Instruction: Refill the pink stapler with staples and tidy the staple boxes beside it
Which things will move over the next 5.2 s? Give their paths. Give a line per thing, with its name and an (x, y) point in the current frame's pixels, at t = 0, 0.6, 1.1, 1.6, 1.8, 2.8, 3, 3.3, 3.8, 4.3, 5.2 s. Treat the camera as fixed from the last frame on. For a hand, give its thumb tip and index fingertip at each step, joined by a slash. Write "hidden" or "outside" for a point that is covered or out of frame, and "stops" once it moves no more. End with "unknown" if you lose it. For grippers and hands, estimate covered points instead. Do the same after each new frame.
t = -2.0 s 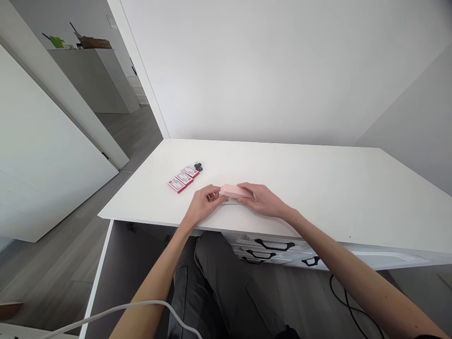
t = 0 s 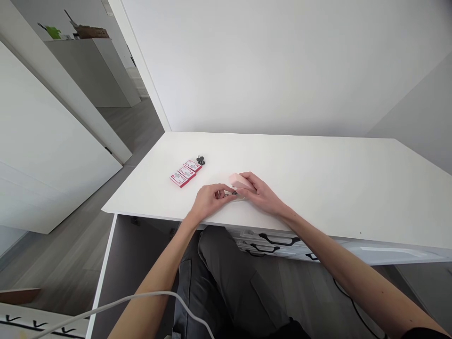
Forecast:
pink stapler: (241, 186) (253, 189) (257, 191) (265, 188) (267, 187) stops
red and white staple box: (179, 179) (179, 179) (179, 179) (179, 179) (179, 179) (198, 192) (218, 198) (231, 204) (241, 206) (246, 202) (249, 199)
left hand: (237, 196)/(234, 194) (237, 196)/(235, 194) (235, 193)/(233, 187) (224, 181)/(224, 182) (224, 180)/(223, 182) (205, 199)/(190, 182) (226, 206)/(215, 190) (233, 212)/(228, 195) (241, 213)/(234, 202) (241, 208)/(239, 197) (235, 203)/(237, 198)
right hand: (238, 188)/(236, 182) (260, 183)/(257, 182) (276, 190)/(276, 182) (284, 191)/(284, 184) (286, 191)/(285, 184) (312, 205)/(313, 196) (294, 216)/(288, 208) (277, 220)/(270, 215) (262, 217)/(254, 208) (259, 203)/(262, 199) (271, 202)/(264, 206)

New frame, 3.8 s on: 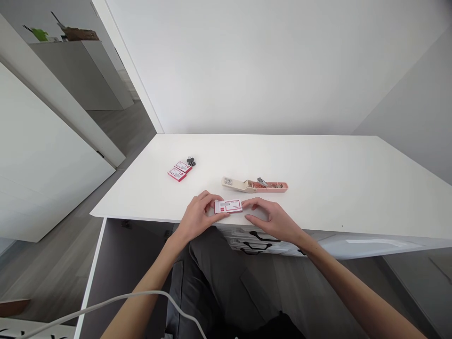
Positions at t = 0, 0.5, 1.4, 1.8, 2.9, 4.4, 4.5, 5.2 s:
red and white staple box: (229, 206) (233, 202) (236, 199) (234, 195) (223, 194) (225, 192) (230, 187) (229, 193)
left hand: (229, 213)/(223, 202) (229, 207)/(227, 197) (223, 204)/(225, 198) (220, 203)/(225, 196) (228, 204)/(221, 204) (236, 204)/(226, 197) (232, 203)/(227, 193) (225, 201)/(224, 211)
right hand: (248, 216)/(241, 207) (245, 202)/(249, 198) (255, 201)/(249, 205) (253, 195)/(248, 198) (229, 189)/(221, 192) (240, 188)/(236, 189) (244, 184)/(243, 182) (240, 190)/(240, 184)

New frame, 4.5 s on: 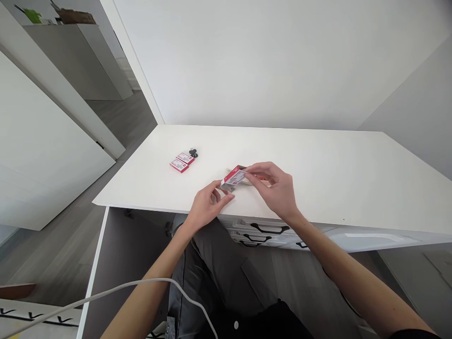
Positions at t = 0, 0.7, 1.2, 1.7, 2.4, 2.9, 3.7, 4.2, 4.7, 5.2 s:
red and white staple box: (234, 177) (233, 183) (232, 191) (166, 181) (166, 175) stops
strip of metal staples: (227, 189) hidden hidden (232, 189) (232, 189) (231, 190) (240, 181) (252, 175) (265, 172) (279, 168)
left hand: (234, 194)/(229, 184) (228, 191)/(227, 202) (229, 199)/(227, 204) (153, 176)/(159, 186) (159, 168)/(157, 173) (148, 167)/(149, 170) (241, 186)/(242, 178) (253, 175)/(248, 179) (249, 172)/(248, 174) (234, 190)/(234, 171)
right hand: (248, 174)/(247, 172) (243, 180)/(243, 174) (241, 190)/(241, 182) (244, 195)/(241, 192) (235, 195)/(231, 190) (233, 193)/(234, 193) (245, 180)/(244, 188) (254, 177)/(252, 173) (265, 173)/(261, 174) (279, 170)/(278, 169)

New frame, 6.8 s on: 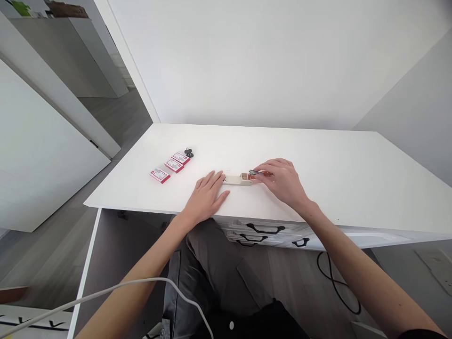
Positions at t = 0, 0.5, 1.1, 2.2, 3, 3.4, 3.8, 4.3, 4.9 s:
pink stapler: (251, 177) (254, 177) (250, 176) (233, 176) (233, 181) (235, 180) (222, 162) (205, 146) (201, 147)
left hand: (228, 192)/(225, 176) (227, 193)/(227, 176) (227, 192)/(227, 177) (223, 191)/(221, 179) (223, 189)/(217, 166) (229, 178)/(231, 169) (216, 159)/(216, 156) (202, 140)/(200, 139) (198, 141)/(196, 141)
right hand: (256, 172)/(253, 175) (274, 178)/(277, 166) (263, 172)/(263, 164) (227, 174)/(231, 170) (250, 182)/(246, 171) (272, 185)/(270, 180) (271, 185)/(267, 182) stops

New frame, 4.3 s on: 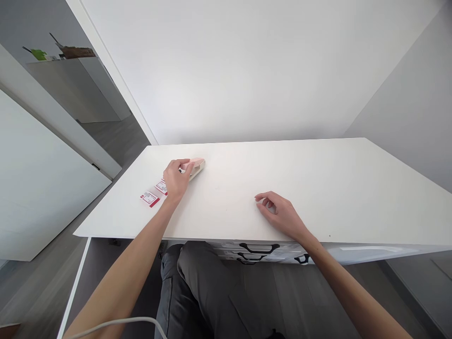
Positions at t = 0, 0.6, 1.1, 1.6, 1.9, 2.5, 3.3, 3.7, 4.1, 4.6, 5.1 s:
pink stapler: (195, 169) (191, 169) (227, 177) (251, 197) (251, 197) (254, 200) (250, 200) stops
red and white staple box: (150, 199) (150, 199) (150, 199) (150, 199) (150, 199) (149, 199) (231, 205) (238, 216) stops
red and white staple box: (162, 187) (162, 187) (162, 187) (162, 187) (162, 187) (162, 187) (162, 187) (162, 187) (165, 186) (165, 185) (224, 202)
red and white staple box: (172, 180) (172, 180) (172, 180) (172, 180) (172, 180) (172, 180) (172, 180) (172, 180) (172, 179) (174, 178) (238, 201)
left hand: (191, 164)/(190, 163) (188, 164)/(187, 164) (221, 175)/(221, 172) (246, 190)/(249, 187) (245, 192)/(248, 185) (160, 200)/(142, 188) (236, 216)/(230, 188) (224, 204)/(218, 184) (179, 185)/(162, 173) (181, 186)/(163, 171) (238, 216)/(235, 184)
right hand: (260, 204)/(256, 203) (259, 203)/(255, 202) (261, 199)/(262, 188) (257, 203)/(261, 201) (255, 204)/(262, 205) (251, 214)/(257, 193) (248, 219)/(254, 190) (248, 218)/(254, 188) (252, 211)/(255, 188) (252, 210)/(255, 189) (255, 206)/(254, 191)

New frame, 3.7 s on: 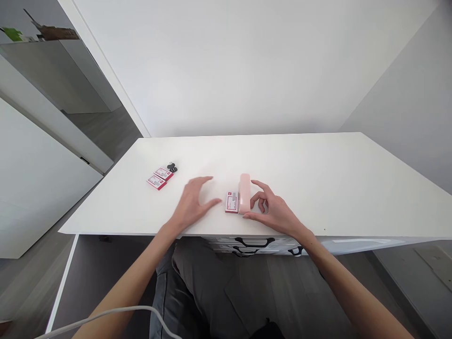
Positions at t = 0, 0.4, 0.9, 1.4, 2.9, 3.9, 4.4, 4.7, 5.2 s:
red and white staple box: (157, 182) (157, 180) (156, 179) (220, 197) (234, 195) stops
red and white staple box: (164, 173) (164, 174) (166, 172) (233, 196) (233, 208) stops
left hand: (219, 199)/(212, 179) (172, 179)/(153, 167) (173, 180)/(154, 165) (233, 212)/(230, 178) (236, 212)/(228, 178) (236, 199)/(231, 180) (229, 187)/(228, 180) (228, 187)/(230, 180) (189, 173)/(186, 167)
right hand: (243, 213)/(250, 182) (247, 206)/(251, 183) (248, 205)/(251, 184) (250, 201)/(250, 186) (248, 205)/(249, 187) (247, 207)/(250, 185) (247, 206)/(250, 185) (247, 207)/(250, 186) (250, 203)/(250, 185)

